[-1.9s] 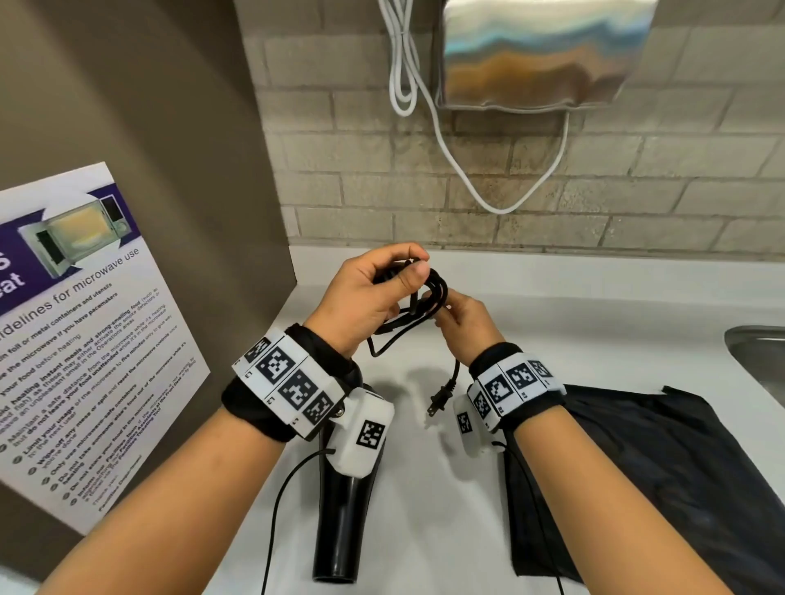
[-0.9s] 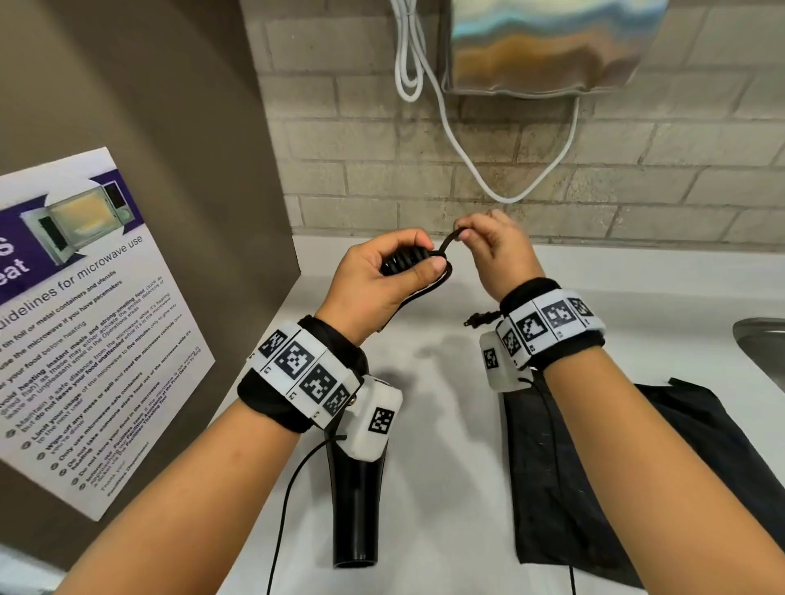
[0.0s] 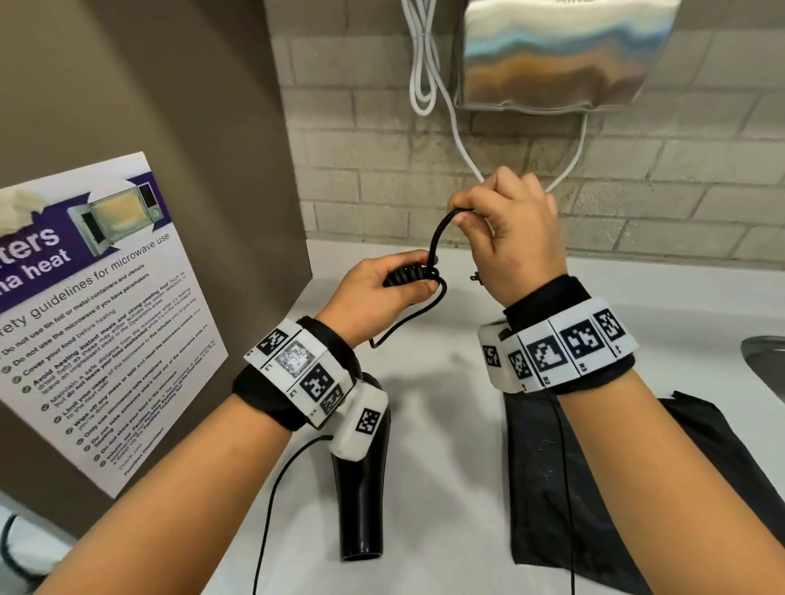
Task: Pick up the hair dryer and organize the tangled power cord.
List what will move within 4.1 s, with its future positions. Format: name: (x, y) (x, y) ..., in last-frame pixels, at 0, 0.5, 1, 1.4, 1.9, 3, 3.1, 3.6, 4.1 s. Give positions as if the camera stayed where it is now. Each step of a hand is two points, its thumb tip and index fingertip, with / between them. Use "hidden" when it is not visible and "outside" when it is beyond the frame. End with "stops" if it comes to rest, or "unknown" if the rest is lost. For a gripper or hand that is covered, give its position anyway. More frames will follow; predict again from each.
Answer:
coiled black power cord: (412, 282) (397, 267) (397, 265) (409, 267) (408, 281) (395, 293) (397, 291) (386, 287) (395, 284)
left hand: (433, 281)/(436, 255) (392, 236)/(404, 234) (393, 231)/(403, 237) (410, 240)/(423, 235) (413, 252)/(428, 224) (383, 242)/(397, 240) (386, 242)/(396, 244) (392, 263)/(387, 243) (408, 272)/(411, 253)
right hand: (457, 205)/(449, 208) (485, 260)/(479, 264) (461, 279)/(469, 269) (414, 274)/(431, 261) (416, 261)/(405, 213) (470, 261)/(479, 267) (472, 261)/(472, 265) (442, 258)/(440, 264) (469, 181)/(471, 190)

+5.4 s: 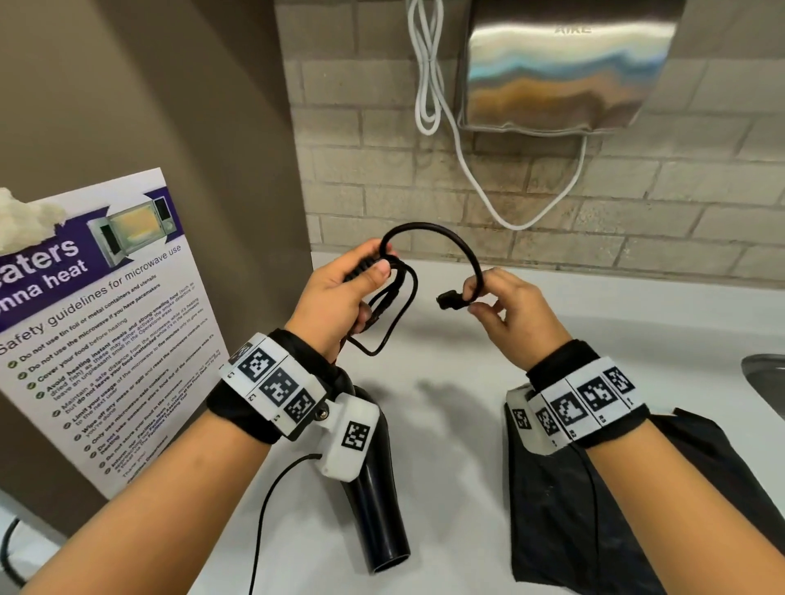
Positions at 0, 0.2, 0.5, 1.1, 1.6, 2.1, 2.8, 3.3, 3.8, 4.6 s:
coiled black power cord: (385, 290) (389, 291) (393, 296) (401, 301) (397, 305) (402, 305) (407, 299) (405, 302) (402, 303) (379, 293)
left hand: (384, 263)/(392, 243) (382, 256)/(393, 240) (388, 254)/(400, 239) (410, 275)/(417, 236) (392, 264)/(408, 252) (401, 270)/(414, 256) (422, 289)/(421, 275) (420, 287)/(416, 276) (417, 292)/(424, 256) (386, 263)/(391, 245)
right hand: (471, 301)/(463, 299) (464, 301)/(457, 298) (417, 298)/(420, 291) (412, 281)/(389, 233) (442, 291)/(439, 289) (429, 298)/(425, 298) (466, 251)/(447, 247) (428, 239)/(434, 243) (427, 216)/(436, 220) (458, 283)/(446, 288)

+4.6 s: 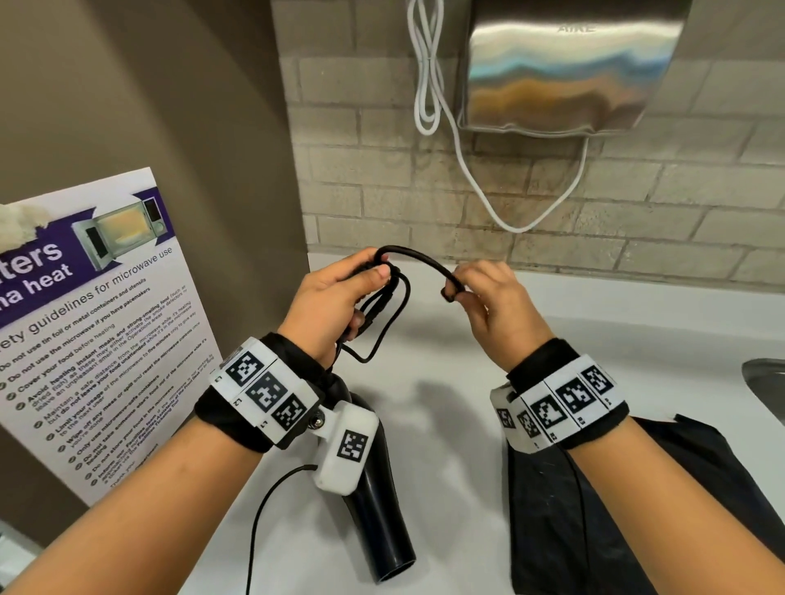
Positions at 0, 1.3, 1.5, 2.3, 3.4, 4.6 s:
coiled black power cord: (377, 298) (380, 310) (378, 312) (380, 314) (390, 310) (393, 318)
left hand: (384, 268)/(390, 250) (385, 279)/(405, 260) (382, 282)/(404, 262) (385, 256)/(401, 268) (415, 304)/(417, 277) (409, 302)/(423, 295)
right hand: (458, 288)/(445, 293) (393, 304)/(374, 244) (391, 297)/(365, 263) (418, 289)/(406, 283) (452, 253)/(428, 255) (453, 239)/(433, 240)

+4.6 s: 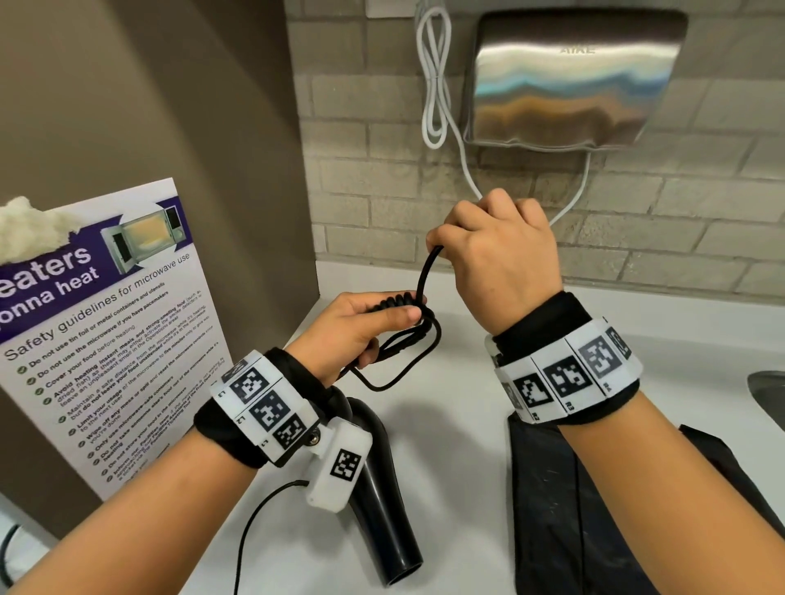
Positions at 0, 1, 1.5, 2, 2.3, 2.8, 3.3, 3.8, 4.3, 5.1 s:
coiled black power cord: (401, 323) (381, 310) (377, 315) (375, 313) (386, 324) (386, 320) (394, 326) (397, 319) (392, 330) (393, 318)
left hand: (417, 308)/(431, 301) (385, 279)/(395, 271) (383, 270)/(401, 280) (382, 271)/(402, 275) (394, 288)/(412, 277) (408, 323)/(414, 302) (412, 337)/(425, 316) (397, 287)/(419, 263) (399, 305)/(415, 293) (393, 281)/(400, 271)
right hand: (460, 248)/(441, 248) (444, 296)/(416, 278) (392, 320)/(399, 307) (396, 309)/(403, 297) (392, 326)/(384, 259) (406, 338)/(365, 302) (399, 315)/(382, 314) (402, 272)/(402, 272) (400, 260)/(407, 249) (396, 498)/(407, 467)

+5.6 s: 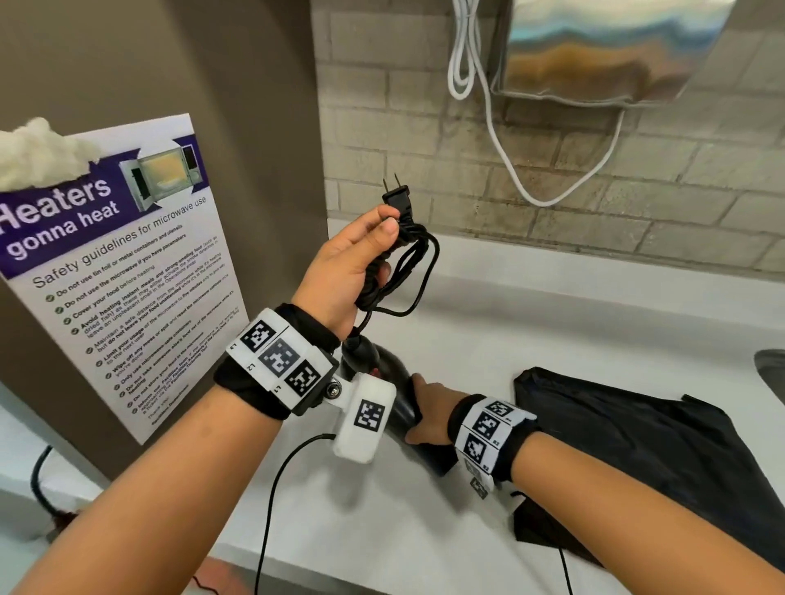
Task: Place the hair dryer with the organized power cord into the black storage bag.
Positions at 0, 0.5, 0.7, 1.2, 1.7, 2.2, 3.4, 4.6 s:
black hair dryer: (399, 399) (425, 344) (422, 344) (411, 341) (412, 341) (402, 339) (401, 337) (387, 337)
coiled black power cord: (396, 264) (340, 322) (323, 348) (315, 376) (319, 381) stops
left hand: (395, 222)/(399, 215) (324, 288)/(337, 275) (304, 318)/(319, 311) (292, 348)/(308, 346) (309, 359)/(299, 363) (299, 350)/(314, 351) (335, 360)/(344, 350) (335, 369)/(356, 351)
right hand: (402, 439)/(413, 387) (463, 390)/(472, 357) (466, 379)/(474, 352) (457, 373)/(468, 338) (455, 377)/(460, 343) (445, 373)/(446, 337) (444, 371)/(445, 331) (428, 374)/(427, 334)

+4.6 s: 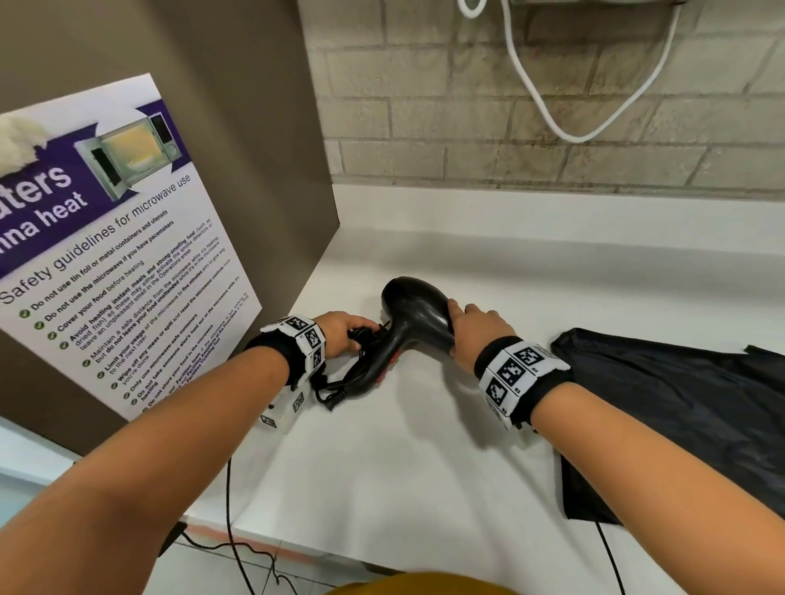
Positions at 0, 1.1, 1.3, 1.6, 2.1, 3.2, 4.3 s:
left hand: (357, 348)/(377, 327) (339, 354)/(350, 322) (337, 355)/(346, 322) (336, 356)/(340, 344) (340, 356)/(355, 338) (343, 357)/(362, 334) (376, 337)/(382, 330)
right hand: (457, 346)/(452, 303) (459, 350)/(450, 305) (463, 349)/(449, 308) (466, 348)/(449, 307) (466, 346)/(451, 304) (475, 350)/(458, 296) (474, 354)/(471, 317)

